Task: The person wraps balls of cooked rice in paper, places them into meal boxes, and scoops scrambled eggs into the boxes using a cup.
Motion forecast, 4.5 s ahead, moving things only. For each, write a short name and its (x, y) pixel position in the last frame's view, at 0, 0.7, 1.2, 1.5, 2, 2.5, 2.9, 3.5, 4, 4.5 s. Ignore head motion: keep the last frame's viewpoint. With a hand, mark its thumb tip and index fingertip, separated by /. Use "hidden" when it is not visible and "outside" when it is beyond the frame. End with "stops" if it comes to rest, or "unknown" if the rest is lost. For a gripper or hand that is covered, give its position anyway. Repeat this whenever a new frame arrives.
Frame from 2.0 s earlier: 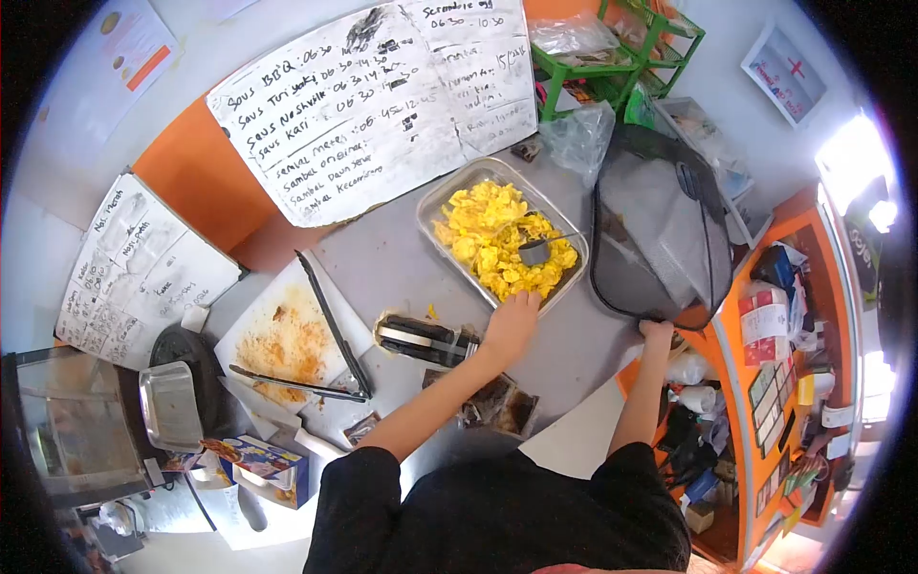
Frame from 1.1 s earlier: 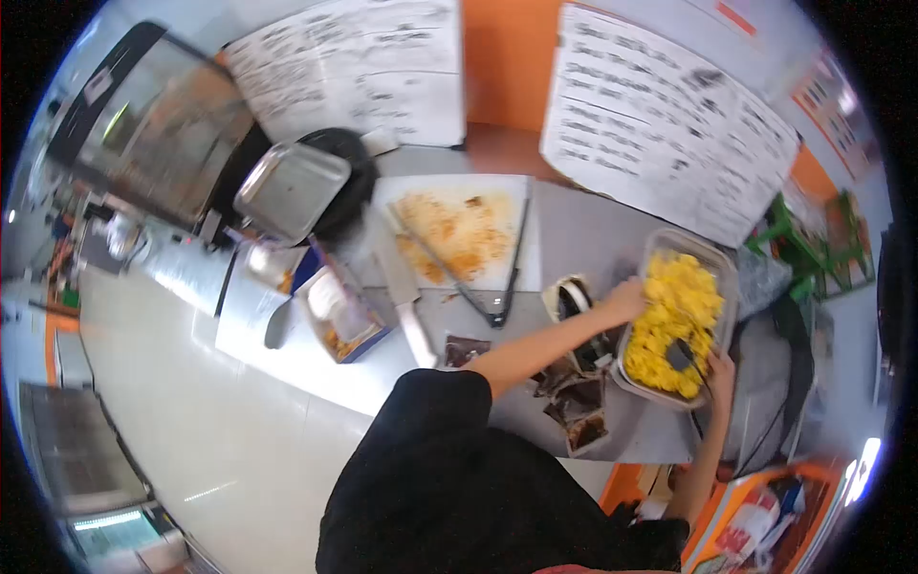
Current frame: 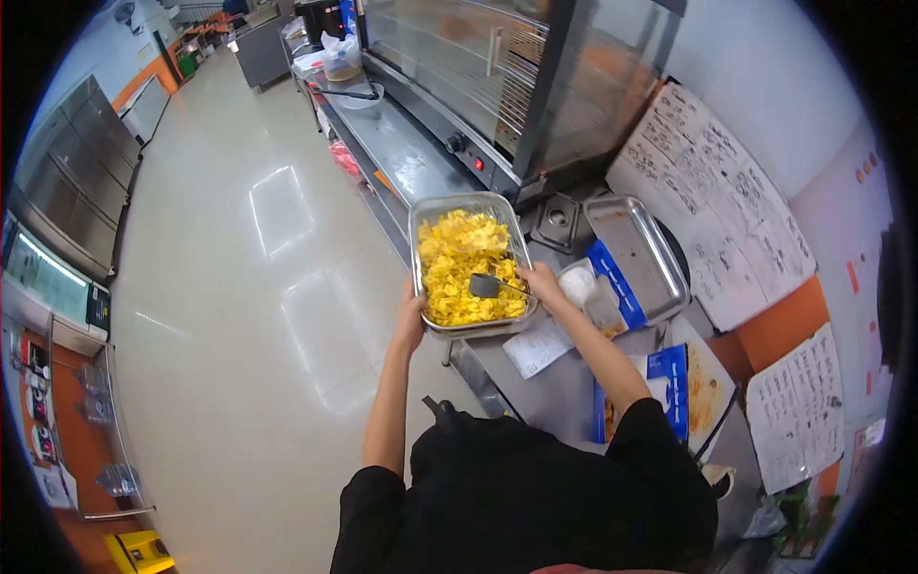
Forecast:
gray measuring cup scoop: (486, 286) (492, 274) (475, 233) (484, 262) (472, 271) (468, 286) (480, 235) (483, 256) (450, 272) (454, 275)
left hand: (427, 306)/(424, 270) (432, 253)/(421, 220) (438, 250)/(426, 223) (436, 248)/(426, 224) (440, 246)/(426, 226) (441, 247)/(425, 229) (437, 244)/(397, 229) (433, 252)/(403, 237) (417, 263)/(427, 262) (419, 267)/(426, 262)
right hand: (516, 269)/(514, 271) (505, 287)/(511, 283) (479, 261)/(480, 257) (505, 271)/(502, 272) (494, 294)/(491, 289) (491, 305)/(490, 301) (489, 259)/(490, 256) (505, 255)/(499, 262) (471, 291)/(470, 288) (482, 273)/(475, 281)

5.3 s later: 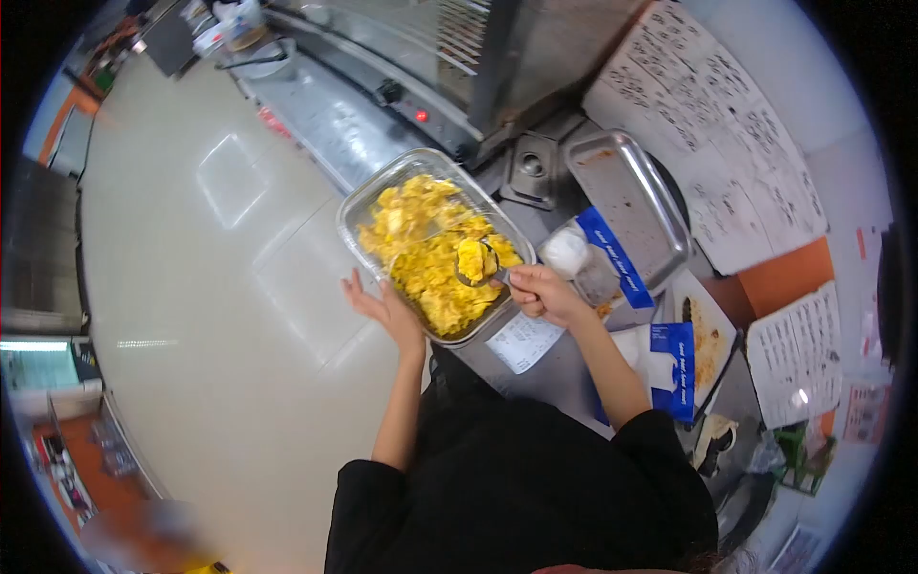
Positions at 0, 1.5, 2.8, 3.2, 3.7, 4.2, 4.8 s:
gray measuring cup scoop: (478, 261) (555, 265) (573, 264) (551, 260) (466, 291) (472, 299) (488, 269)
left hand: (386, 281)/(359, 272) (537, 309)/(548, 287) (530, 292)/(540, 273) (518, 290)/(524, 259) (412, 309)/(395, 295) (416, 314)/(401, 298) (417, 318)/(403, 302)
right hand: (515, 273)/(497, 282) (569, 304)/(569, 285) (579, 300)/(578, 290) (569, 291)/(559, 298) (493, 305)/(495, 306) (492, 309)/(491, 313) (513, 288)/(512, 284)

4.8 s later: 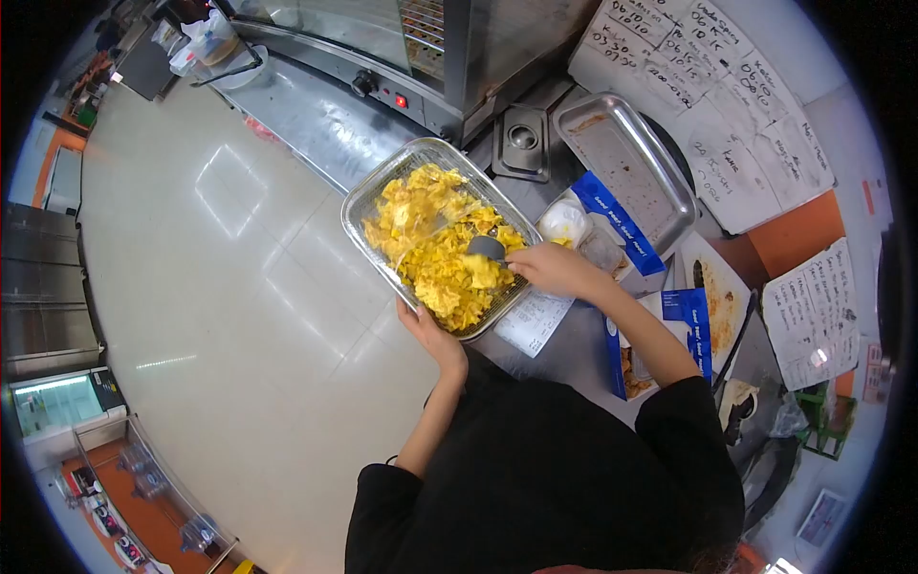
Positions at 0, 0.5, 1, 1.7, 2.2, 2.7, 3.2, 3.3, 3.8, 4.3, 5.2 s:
gray measuring cup scoop: (486, 250) (481, 273) (487, 278) (489, 290) (517, 265) (653, 331) (618, 322) (615, 323) (622, 329) (597, 336) (599, 328)
blue cardboard meal box: (658, 342) (658, 342) (658, 342) (658, 342) (658, 342) (658, 342) (658, 342) (658, 342) (655, 336) (658, 339) (677, 334)
left hand: (419, 308)/(403, 292) (420, 306)/(405, 290) (422, 306)/(404, 290) (421, 305)/(405, 290) (429, 313)/(405, 298) (620, 343)/(633, 331) (602, 356)/(606, 336) (606, 358)/(608, 335) (598, 358)/(602, 346) (590, 357)/(591, 353) (590, 352)/(597, 346)
right hand: (513, 266)/(513, 263) (516, 297)/(513, 295) (513, 279)/(506, 287) (522, 299)/(525, 298) (550, 268)/(542, 278) (672, 358)/(661, 362) (627, 353)/(629, 344) (624, 359)/(629, 345) (629, 368)/(632, 356) (610, 379)/(612, 364) (613, 372)/(611, 357)

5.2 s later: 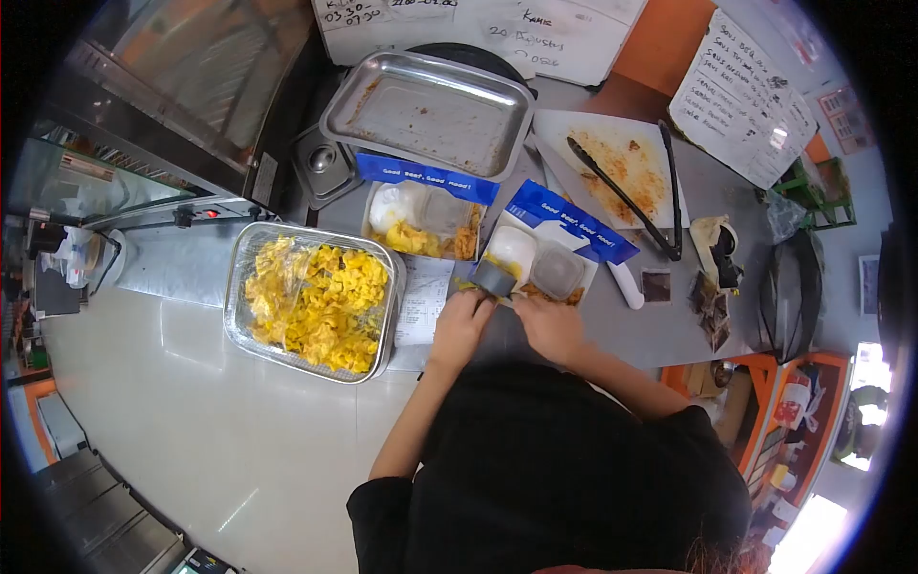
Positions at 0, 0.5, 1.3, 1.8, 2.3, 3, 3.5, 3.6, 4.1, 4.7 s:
gray measuring cup scoop: (495, 278) (420, 221) (515, 274) (361, 251) (359, 301) stops
blue cardboard meal box: (549, 253) (549, 253) (549, 253) (550, 249) (557, 248) (555, 254) (547, 274) (547, 274) (540, 288) (552, 302)
left hand: (489, 314)/(491, 304) (487, 316)/(491, 297) (503, 314)/(494, 302) (500, 300)/(474, 265) (491, 291)/(473, 255) (504, 306)/(480, 259) (282, 347)/(243, 352) (296, 352)/(257, 356) (318, 387)/(288, 379) (528, 333)/(496, 302)
right hand: (526, 317)/(516, 303) (459, 250)/(455, 244) (550, 294)/(550, 291) (386, 258)/(387, 250) (491, 260)/(479, 241) (530, 287)/(502, 258) (433, 299)/(409, 291) (404, 254)/(378, 232) (517, 243)/(494, 195) (629, 348)/(617, 326)

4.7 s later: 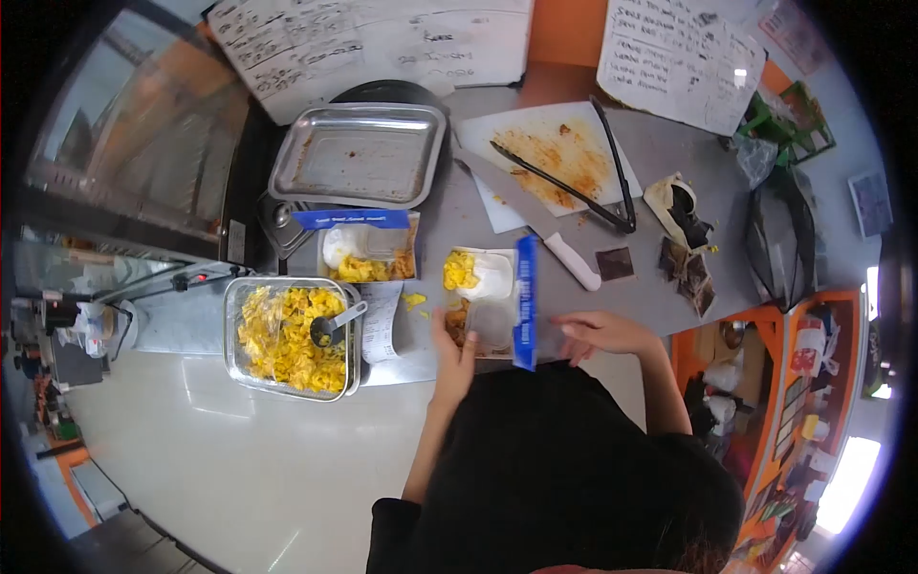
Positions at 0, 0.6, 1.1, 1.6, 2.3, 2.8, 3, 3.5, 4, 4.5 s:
metal tray of scrambled eggs: (293, 337) (293, 337) (293, 337) (293, 337) (293, 337) (293, 337) (303, 331) (337, 310) (391, 279) (713, 173)
black mesh food cover: (780, 238) (780, 238) (780, 238) (780, 238) (780, 238) (780, 238) (780, 238) (795, 239) (779, 236) (813, 245)
blue cardboard meal box: (491, 301) (533, 276) stops
left hand: (472, 334)/(441, 311) (519, 344)/(507, 332) (400, 350)/(387, 320) (410, 344)/(387, 312) (339, 415)/(335, 411) (428, 292)/(403, 284) (453, 279)/(427, 271) (451, 353)/(417, 343) (597, 499)/(531, 431) (761, 223)/(748, 194)
right hand: (566, 332)/(558, 312) (631, 271)/(631, 240) (609, 270)/(604, 250) (611, 275)/(606, 247) (735, 229)/(740, 220) (738, 258)/(730, 257) (752, 276)/(745, 277) (776, 265)/(778, 258) (766, 270)/(762, 261) (806, 281)/(816, 267)

